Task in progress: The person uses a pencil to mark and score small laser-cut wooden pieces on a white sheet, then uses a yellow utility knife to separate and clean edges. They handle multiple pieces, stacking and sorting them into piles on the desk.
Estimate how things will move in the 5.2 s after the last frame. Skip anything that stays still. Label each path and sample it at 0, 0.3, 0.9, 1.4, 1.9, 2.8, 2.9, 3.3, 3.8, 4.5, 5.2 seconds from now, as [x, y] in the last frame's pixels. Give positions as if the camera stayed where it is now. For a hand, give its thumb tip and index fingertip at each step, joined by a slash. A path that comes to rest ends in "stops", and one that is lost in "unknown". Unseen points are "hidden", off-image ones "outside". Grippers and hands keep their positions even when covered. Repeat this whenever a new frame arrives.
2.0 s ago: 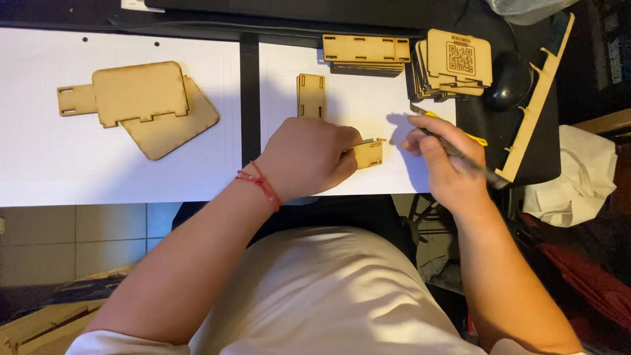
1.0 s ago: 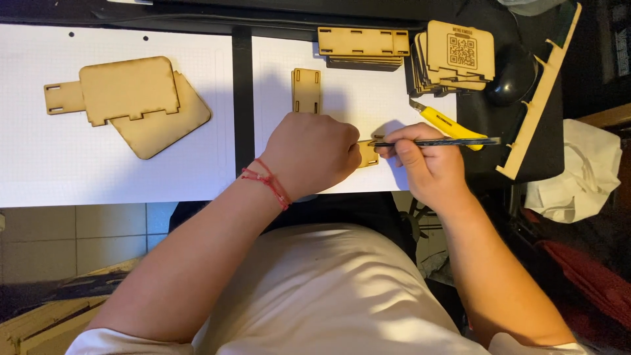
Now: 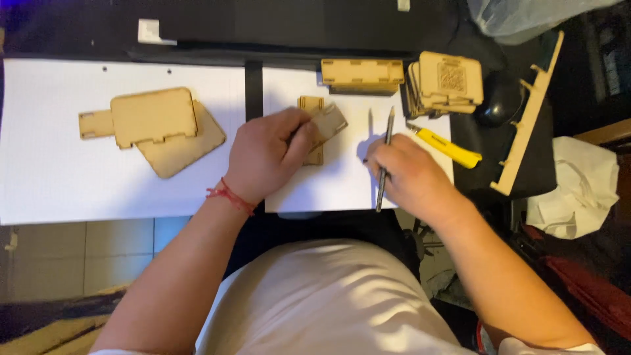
black pencil: [385, 160] [501, 104] [549, 65] [466, 201] [453, 130] [423, 97] [423, 100] [441, 154] [449, 187] [492, 206] [434, 172]
slotted wooden strip: [317, 130] [317, 135] [322, 143] [369, 72] [365, 73] [367, 70] [366, 72] [365, 74] stops
slotted wooden strip: [312, 131] [312, 131] [312, 131] [312, 131] [312, 131] [312, 131] [312, 131] [312, 131] [312, 131] [314, 134] [364, 158]
left hand: [309, 125]/[313, 133] [309, 129]/[309, 140] [309, 145]/[301, 156] [350, 81]/[353, 96] [334, 91]/[313, 56] [340, 97]/[342, 73] [338, 95]/[342, 72] [370, 106]/[376, 66] [386, 95]/[388, 65] [321, 174]/[331, 96] [349, 151]/[351, 147]
right hand: [374, 166]/[377, 176] [490, 59]/[505, 83] [531, 21]/[536, 21] [433, 192]/[433, 186] [427, 121]/[404, 117] [408, 101]/[399, 68] [407, 105]/[398, 72] [429, 151]/[410, 122] [434, 182]/[407, 161] [491, 195]/[432, 177] [397, 163]/[411, 153]

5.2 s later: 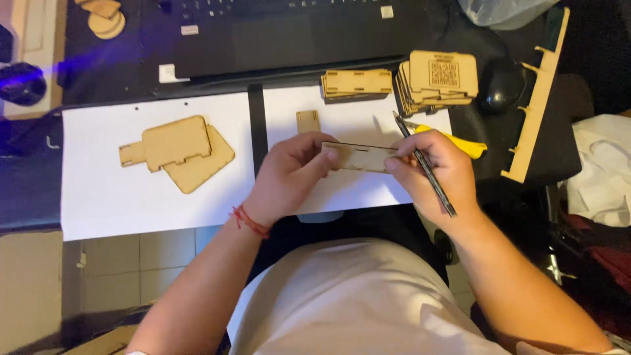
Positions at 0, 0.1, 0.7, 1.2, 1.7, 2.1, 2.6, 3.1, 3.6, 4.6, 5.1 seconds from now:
black pencil: [425, 164] [421, 166] [422, 158] [398, 159] [394, 162] [393, 159] [392, 161] [400, 155] [435, 140] [426, 148] [417, 169]
slotted wooden strip: [360, 158] [356, 157] [342, 159] [333, 159] [331, 159] [330, 159] [331, 159] [332, 160] [338, 161] stops
left hand: [337, 153]/[342, 148] [336, 155]/[336, 151] [325, 148]/[327, 146] [323, 147]/[320, 157] [321, 148]/[318, 161] [320, 147]/[317, 162] [319, 148]/[317, 162] [318, 148]/[318, 163] [322, 149]/[313, 165] [321, 147]/[319, 160] [322, 147]/[322, 155]
right hand: [389, 159]/[400, 148] [389, 158]/[395, 145] [380, 164]/[378, 155] [358, 161]/[356, 163] [354, 164]/[353, 164] [352, 163]/[349, 163] [350, 164]/[349, 165] [362, 158]/[360, 167] [399, 139]/[394, 152] [389, 147]/[387, 155] [378, 166]/[378, 173]

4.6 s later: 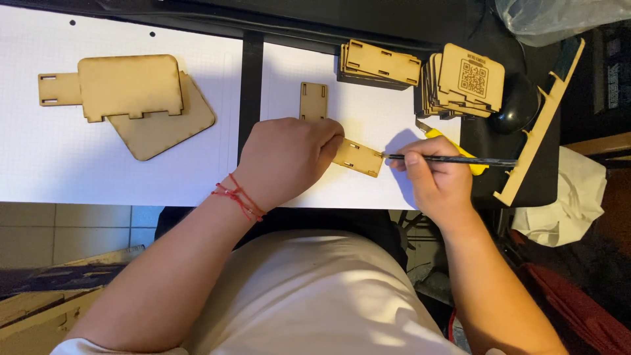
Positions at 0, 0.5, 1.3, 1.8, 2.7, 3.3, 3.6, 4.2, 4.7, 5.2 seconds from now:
black pencil: [450, 160] [439, 183] [436, 184] [433, 186] [471, 174] [432, 199] [471, 198] [431, 179] [426, 177] [410, 182]
slotted wooden strip: [347, 153] [348, 152] [346, 151] [346, 152] [356, 147] [374, 155] [358, 144] [350, 149] [351, 151] [318, 96]
left hand: [335, 135]/[326, 149] [337, 135]/[330, 143] [332, 134]/[335, 133] [331, 131]/[339, 131] [332, 125]/[343, 122] [384, 162]/[367, 175] [365, 156]/[354, 169] [347, 152]/[341, 168] [349, 151]/[339, 169] [316, 112]/[322, 128]
right hand: [409, 150]/[402, 157] [394, 170]/[391, 176] [394, 169]/[390, 176] [387, 172]/[384, 174] [460, 151]/[443, 147] [382, 178]/[405, 185] [465, 179]/[424, 153] [399, 159]/[390, 157] [397, 155]/[389, 155] [382, 171]/[386, 160]

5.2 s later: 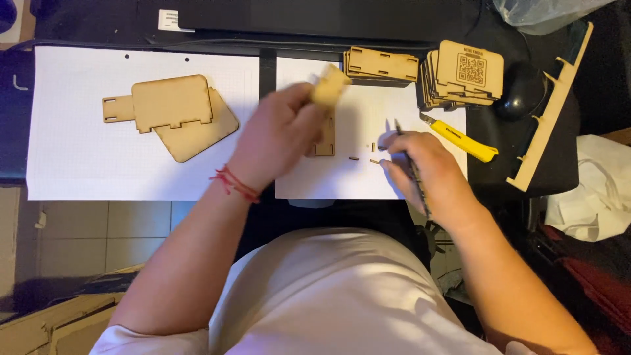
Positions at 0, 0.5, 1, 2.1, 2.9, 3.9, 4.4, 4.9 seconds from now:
black pencil: [413, 170] [394, 159] [398, 173] [387, 167] [380, 153] [492, 170] [567, 182] [531, 227]
slotted wooden strip: [320, 97] [298, 101] [303, 108] [299, 109] [298, 109] [296, 113] [314, 118] [384, 66]
tiny wooden scraps: [368, 156] [368, 156] [368, 156] [355, 152] hidden hidden hidden hidden
left hand: [319, 110]/[326, 124] [291, 111]/[294, 123] [295, 118]/[290, 134] [292, 117]/[294, 130] [293, 116]/[294, 130] [293, 120]/[290, 136] [299, 123]/[299, 141] [353, 70]/[362, 83]
right hand: [387, 162]/[389, 150] [374, 148]/[374, 147] [380, 163]/[379, 161] [365, 152]/[371, 159] [363, 140]/[367, 144] unknown

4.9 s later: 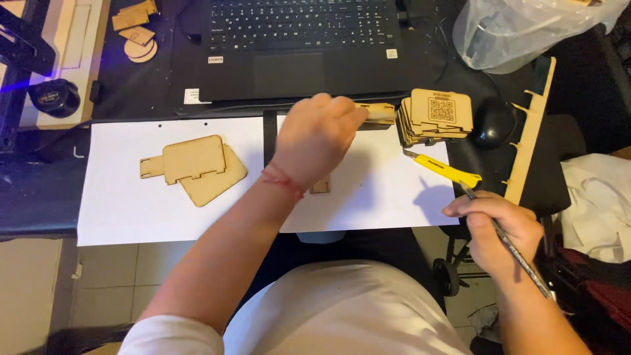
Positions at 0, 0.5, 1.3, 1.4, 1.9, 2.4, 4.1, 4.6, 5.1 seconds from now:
black pencil: [505, 240] [508, 253] [456, 246] [453, 247] [439, 221] [412, 178] [433, 183] [533, 106] [378, 198]
slotted wooden strip: [319, 168] [319, 168] [319, 163] [319, 165] [338, 177] [340, 185] [335, 163] [329, 158] [320, 153]
left hand: [338, 120]/[346, 130] [356, 118]/[359, 121] [325, 190]/[312, 139] [320, 173]/[313, 140] [352, 203]/[349, 186] [334, 195]/[336, 167] [326, 175]/[319, 150] [325, 170]/[315, 152] [317, 166]/[306, 143]
right hand: [472, 214]/[458, 209] [474, 227]/[459, 223] [422, 225]/[414, 223] [419, 226]/[412, 225] [411, 201]/[400, 188] [381, 179]/[376, 185] [414, 155]/[413, 159] [504, 69]/[506, 79] [361, 187]/[365, 193]

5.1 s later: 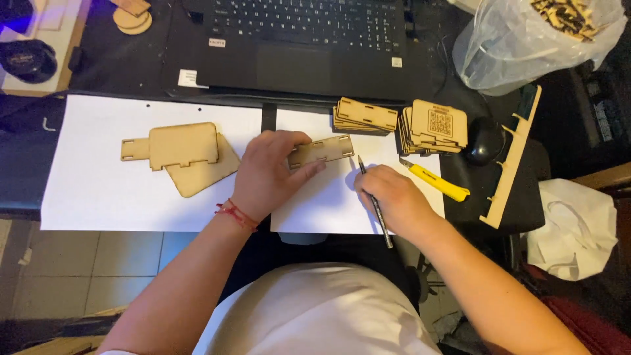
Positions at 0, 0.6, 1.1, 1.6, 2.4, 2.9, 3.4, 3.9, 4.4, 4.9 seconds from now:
black pencil: [375, 202] [576, 155] [511, 154] [460, 152] [430, 242] [491, 256] [598, 221] [616, 209] [585, 156] [479, 144]
slotted wooden strip: [320, 152] [369, 112] stops
wooden QR code plaque: [183, 145] [183, 145] [183, 143] [184, 142] [304, 179] [420, 177] [514, 154] [528, 147] [504, 118] [441, 122]
left hand: [318, 165]/[309, 141] [358, 116]/[375, 119] [241, 113]/[255, 103] [167, 172]/[172, 120] [299, 214]/[323, 157] [378, 230]/[373, 158] [253, 198]/[262, 169] [207, 187]/[202, 162] [202, 194]/[195, 165] [204, 198]/[199, 174]
right hand: [358, 190]/[363, 197] [543, 130]/[561, 136] unknown

